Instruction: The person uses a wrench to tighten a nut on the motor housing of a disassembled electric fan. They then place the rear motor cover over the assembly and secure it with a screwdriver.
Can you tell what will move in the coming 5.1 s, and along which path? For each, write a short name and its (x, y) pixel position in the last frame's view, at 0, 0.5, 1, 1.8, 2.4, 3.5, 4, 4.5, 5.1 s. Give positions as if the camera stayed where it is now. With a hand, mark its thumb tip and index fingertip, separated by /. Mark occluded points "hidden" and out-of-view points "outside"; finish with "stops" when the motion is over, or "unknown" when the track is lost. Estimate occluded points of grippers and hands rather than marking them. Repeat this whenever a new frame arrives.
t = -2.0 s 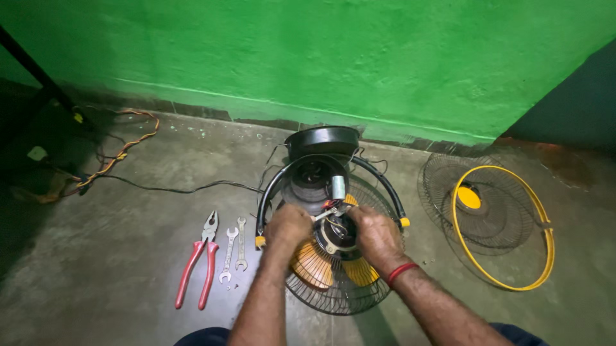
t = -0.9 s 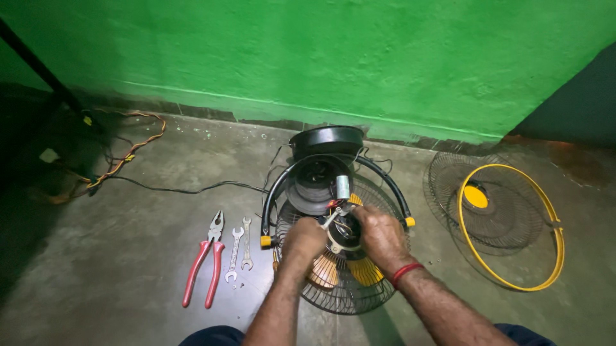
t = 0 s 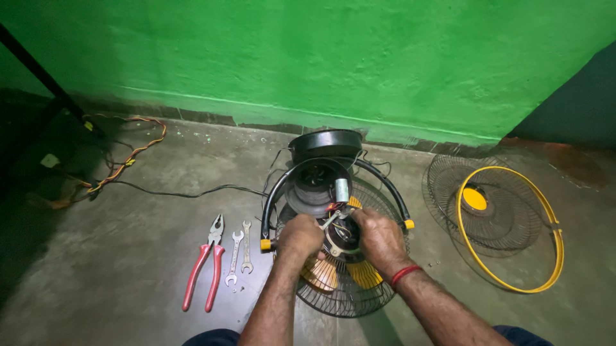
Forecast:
silver ring wrench: (322, 228) (325, 231) (355, 254) (346, 256) (310, 218) (355, 257) (357, 255) (342, 255) (310, 218)
left hand: (318, 230)/(319, 235) (322, 232)/(326, 236) (349, 239)/(355, 243) (341, 240)/(349, 244) (311, 218)/(310, 215) (349, 242)/(354, 246) (349, 237)/(355, 245) (339, 238)/(345, 243) (309, 216)/(309, 212)

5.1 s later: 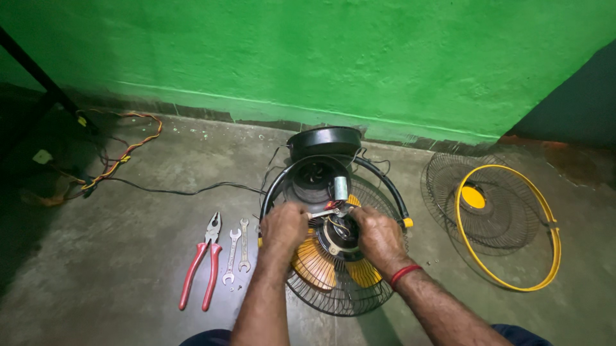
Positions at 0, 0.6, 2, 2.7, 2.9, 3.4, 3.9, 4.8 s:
silver ring wrench: (309, 216) (320, 228) (351, 254) (339, 255) (324, 246) (304, 218) (328, 241) (361, 246)
left hand: (308, 215)/(308, 210) (314, 233)/(317, 241) (349, 253)/(351, 251) (335, 243)/(341, 250) (326, 238)/(330, 244) (302, 218)/(301, 215) (328, 241)/(328, 247) (361, 239)/(369, 247)

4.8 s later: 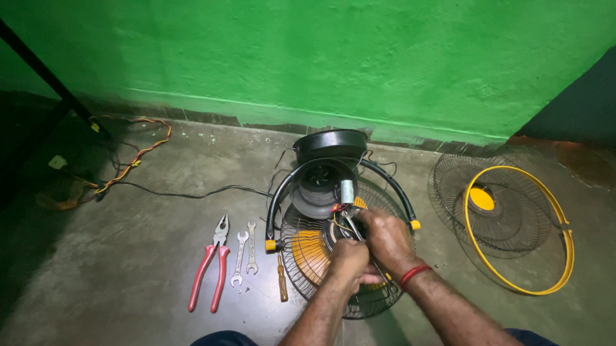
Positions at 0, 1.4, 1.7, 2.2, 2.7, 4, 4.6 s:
silver ring wrench: (367, 248) (359, 253) (337, 244) (311, 212) (323, 229) (359, 253) (312, 221)
left hand: (366, 241)/(374, 249) (352, 240)/(360, 248) (336, 241)/(343, 248) (309, 210)/(308, 207) (318, 236)/(315, 237) (356, 244)/(363, 247) (305, 221)/(309, 217)

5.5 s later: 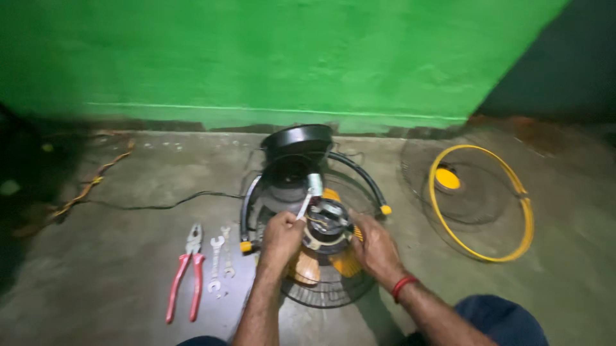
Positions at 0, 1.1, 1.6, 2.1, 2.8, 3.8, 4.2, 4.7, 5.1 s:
silver ring wrench: (300, 215) (359, 260) (336, 259) stops
small metal nut: hidden hidden (392, 228) (343, 208) (332, 204) (331, 206) hidden hidden hidden
left hand: (302, 221)/(300, 228) (339, 267)/(345, 262) (329, 253)/(329, 252) (312, 266)/(317, 231) (325, 255)/(320, 221) (335, 247)/(328, 212) stops
right hand: (354, 237)/(351, 211) (413, 253)/(414, 252) (398, 233)/(395, 230) (347, 209)/(345, 203) (334, 204)/(332, 200) stops

